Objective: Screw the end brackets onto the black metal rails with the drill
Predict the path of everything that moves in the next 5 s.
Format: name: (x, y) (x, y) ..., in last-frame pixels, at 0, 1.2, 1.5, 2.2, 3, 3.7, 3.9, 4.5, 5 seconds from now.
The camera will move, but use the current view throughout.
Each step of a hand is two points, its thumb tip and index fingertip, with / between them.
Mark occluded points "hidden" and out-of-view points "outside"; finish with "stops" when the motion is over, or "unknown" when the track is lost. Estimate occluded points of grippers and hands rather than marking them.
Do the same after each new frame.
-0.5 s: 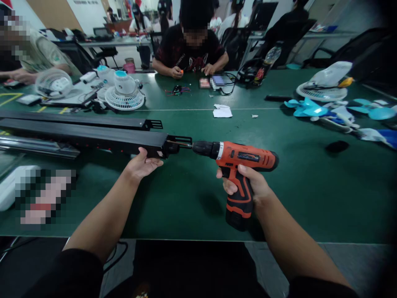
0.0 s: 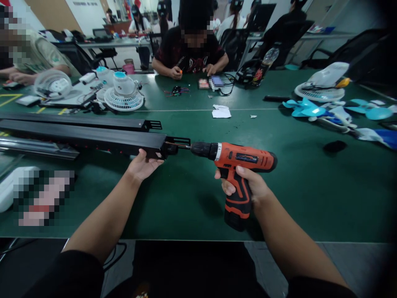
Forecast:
orange and black cordless drill: (239, 166) (239, 166) (240, 166) (245, 165) (241, 165) (246, 157) (246, 159) (242, 163) (242, 165)
left hand: (140, 147)/(153, 151) (143, 142)/(152, 145) stops
right hand: (235, 168)/(220, 173) (235, 168)/(221, 174) (244, 174)/(224, 165) (261, 170)/(222, 166) (252, 162)/(221, 164) (246, 160)/(225, 162) (246, 162)/(225, 160) (243, 174)/(223, 166) (241, 173)/(220, 167)

